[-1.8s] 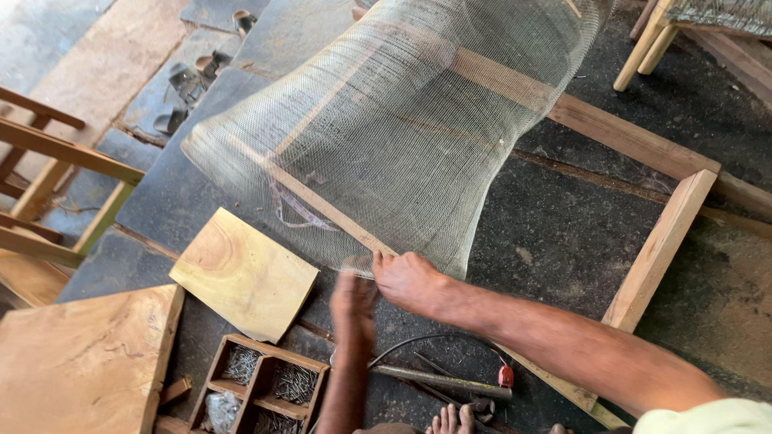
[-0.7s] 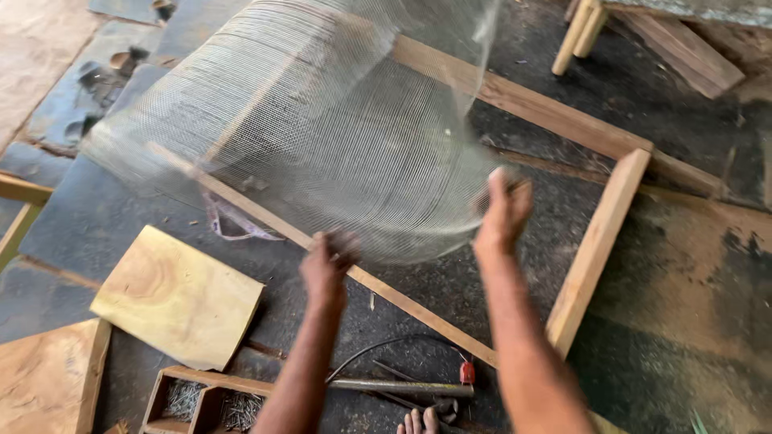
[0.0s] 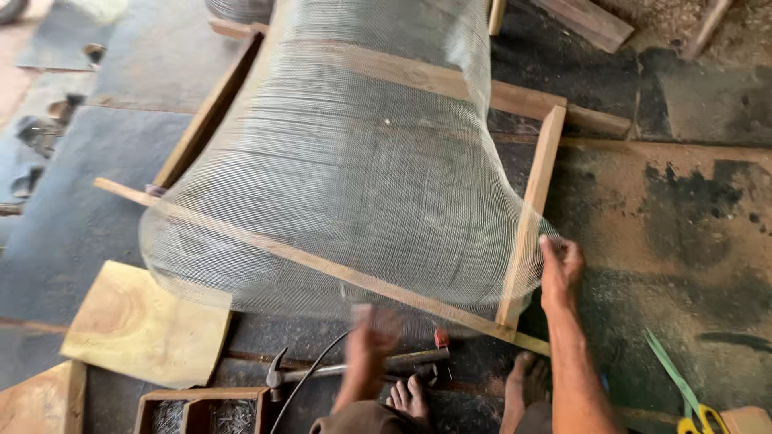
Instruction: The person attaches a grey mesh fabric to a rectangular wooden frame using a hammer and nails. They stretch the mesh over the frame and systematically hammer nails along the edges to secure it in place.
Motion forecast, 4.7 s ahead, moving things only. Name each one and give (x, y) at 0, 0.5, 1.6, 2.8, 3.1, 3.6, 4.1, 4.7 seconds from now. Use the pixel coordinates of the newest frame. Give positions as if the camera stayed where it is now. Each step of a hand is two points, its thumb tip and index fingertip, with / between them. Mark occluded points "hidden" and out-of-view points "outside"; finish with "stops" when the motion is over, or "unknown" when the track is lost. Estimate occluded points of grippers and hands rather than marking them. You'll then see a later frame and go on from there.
grey wire mesh sheet: (356, 169) (338, 172) (281, 110) (282, 157) (281, 150) (214, 119) (238, 122) (351, 168)
purple and white plastic wrapper strip: (154, 192) (154, 192) (169, 262) (93, 408) (150, 316) (167, 307) stops
left hand: (360, 309)/(376, 308) (123, 238)/(121, 218) (234, 279)/(221, 265) (42, 408)/(29, 422) (126, 348)/(89, 344) (230, 267)/(256, 256) (268, 282)/(296, 272) (468, 329)/(498, 332)
right hand: (542, 239)/(547, 239) (519, 244)/(521, 244) (447, 161)/(439, 169) (400, 235)/(396, 243) (383, 250)/(378, 259) (372, 196)/(338, 211) (399, 102)/(393, 110) (572, 130)/(583, 140)

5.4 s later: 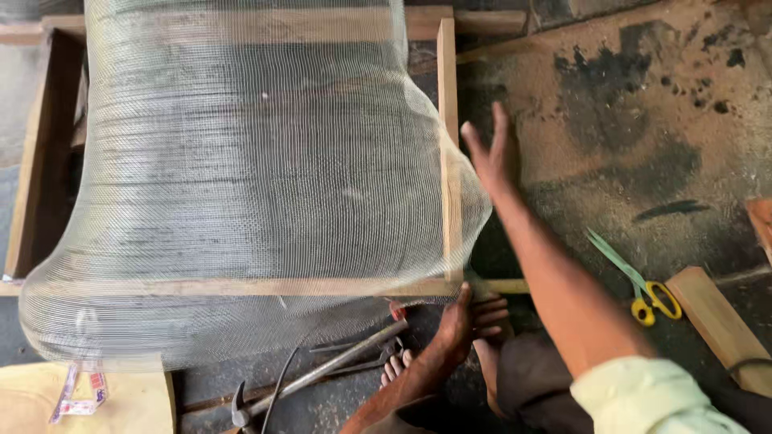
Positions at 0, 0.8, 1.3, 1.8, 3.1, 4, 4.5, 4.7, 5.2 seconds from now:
grey wire mesh sheet: (259, 175) (247, 191) (264, 178) (276, 159) (248, 166) (250, 158) (261, 140) (244, 149) (234, 164)
left hand: (461, 281)/(491, 294) (141, 368)/(173, 331) (29, 291)/(60, 274) (59, 266)/(38, 291) (278, 263)/(232, 247) (278, 251)/(230, 235) (281, 244)/(234, 230) (286, 242)/(236, 228) (289, 240)/(237, 221)
right hand: (462, 125)/(496, 99) (385, 252)/(382, 210) (395, 244)/(388, 206) (380, 250)/(375, 214) (405, 135)/(423, 130) (393, 101)/(395, 127) (487, 44)/(494, 49) (462, 16)/(473, 17) (459, 122)/(482, 104)

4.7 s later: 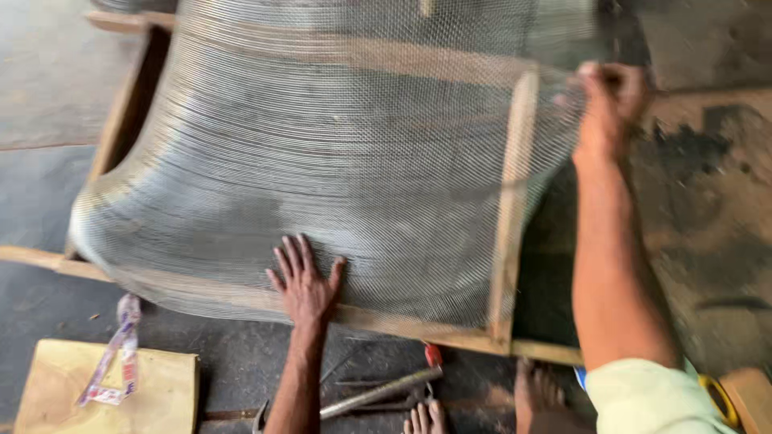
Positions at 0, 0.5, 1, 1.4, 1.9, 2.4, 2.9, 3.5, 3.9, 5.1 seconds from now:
grey wire mesh sheet: (332, 163) (319, 176) (321, 176) (320, 181) (321, 180) (337, 186) (332, 193) (336, 190) (327, 193) (255, 192)
left hand: (346, 261)/(300, 235) (352, 260)/(304, 230) (343, 254)/(298, 224) (427, 314)/(423, 279) (443, 344)/(475, 328) (422, 336)/(458, 333) (477, 362)/(507, 340) (473, 369)/(498, 352) (474, 354)/(492, 334) (354, 354)/(362, 333)
right hand: (591, 76)/(602, 78) (557, 180)/(581, 164) (480, 365)/(474, 326) (479, 352)/(477, 323) (517, 259)/(529, 254) (521, 283)/(525, 288) (516, 284)/(522, 287) (508, 275)/(516, 278) (519, 263)/(549, 247) (435, 283)/(421, 296)

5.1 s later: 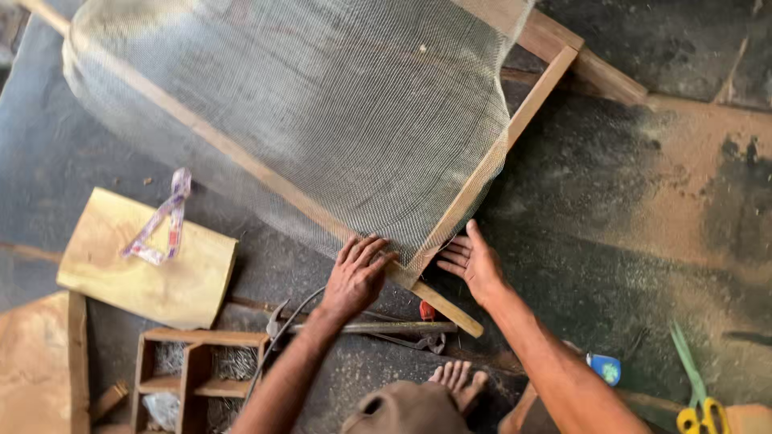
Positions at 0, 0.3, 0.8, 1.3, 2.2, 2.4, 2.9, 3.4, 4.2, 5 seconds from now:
grey wire mesh sheet: (320, 102) (327, 126) (328, 139) (322, 149) (328, 137) (320, 132) (310, 149) (310, 144) (318, 141) (334, 141)
left hand: (385, 275)/(396, 258) (403, 275)/(372, 247) (384, 277)/(384, 274) (407, 273)/(412, 269) (421, 281)/(426, 284) (412, 279)/(420, 283) (414, 295)/(417, 296) (410, 277)/(416, 278) (411, 274)/(417, 276) (377, 271)/(389, 283)
right hand: (474, 230)/(453, 243) (497, 175)/(495, 183) (480, 186)/(474, 185) (444, 200)/(445, 204) (462, 206)/(469, 206) (464, 209)/(469, 210) (489, 182)/(481, 197) (440, 131)/(439, 136) (470, 165)/(478, 173) (470, 159)/(479, 170)

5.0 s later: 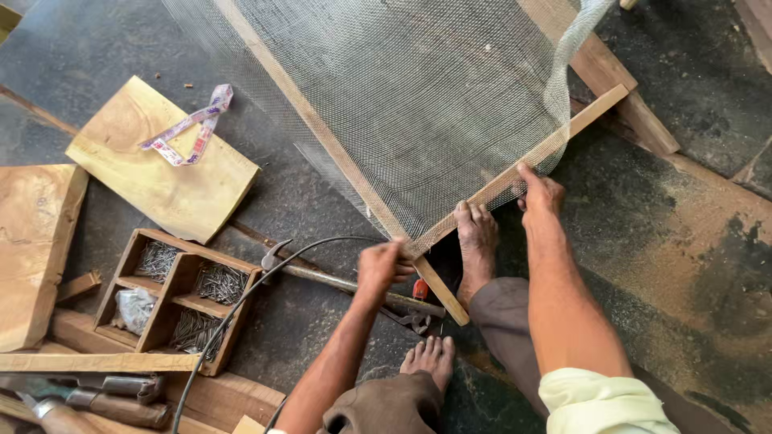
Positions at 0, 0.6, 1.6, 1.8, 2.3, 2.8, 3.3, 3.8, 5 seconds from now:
grey wire mesh sheet: (398, 96) (416, 94) (390, 77) (394, 87) (393, 95) (399, 103) (415, 98) (426, 96) (421, 100)
left hand: (395, 238)/(402, 253) (370, 156)/(323, 148) (383, 167)/(330, 148) (384, 167)/(332, 150) (405, 192)/(374, 157) (427, 263)/(428, 243) (414, 268)/(417, 253) (428, 265)/(423, 248) (403, 219)/(397, 227)
right hand: (521, 163)/(525, 176) (530, 160)/(532, 170) (408, 241)/(412, 241) (439, 207)/(441, 204) (432, 170)/(449, 127) (439, 167)/(456, 126) (468, 155)/(484, 118) (476, 143)/(488, 111) (460, 145)/(471, 111)

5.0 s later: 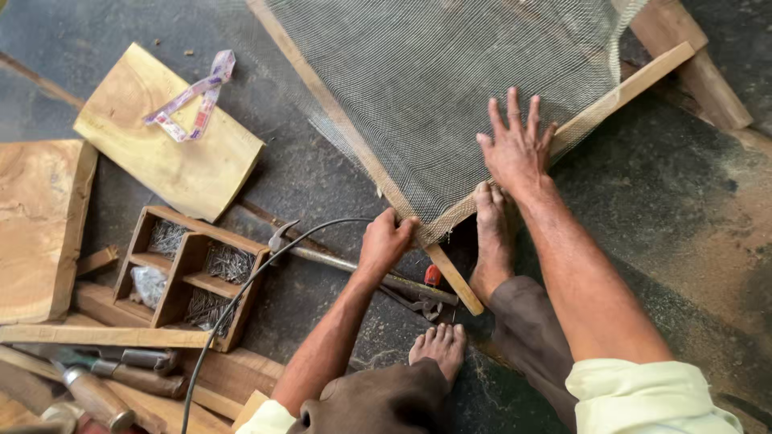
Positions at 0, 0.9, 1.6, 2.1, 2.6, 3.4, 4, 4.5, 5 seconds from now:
claw hammer with metal handle: (344, 266) (337, 319) (285, 389) (287, 323) (621, 335) (510, 303) (575, 322) (552, 333) (534, 345)
left hand: (411, 218)/(405, 226) (351, 250)/(349, 260) (173, 239)/(167, 235) (171, 235)/(161, 229) (180, 217)/(173, 212) (404, 221)/(407, 210) (427, 241)/(429, 233) stops
right hand: (476, 139)/(491, 101) (397, 279)/(412, 271) (388, 340)/(401, 338) (399, 290)/(401, 272) (517, 267)/(508, 252) (478, 306)/(486, 271) (524, 308)/(534, 268) (504, 314)/(510, 280) (493, 320)/(496, 280)

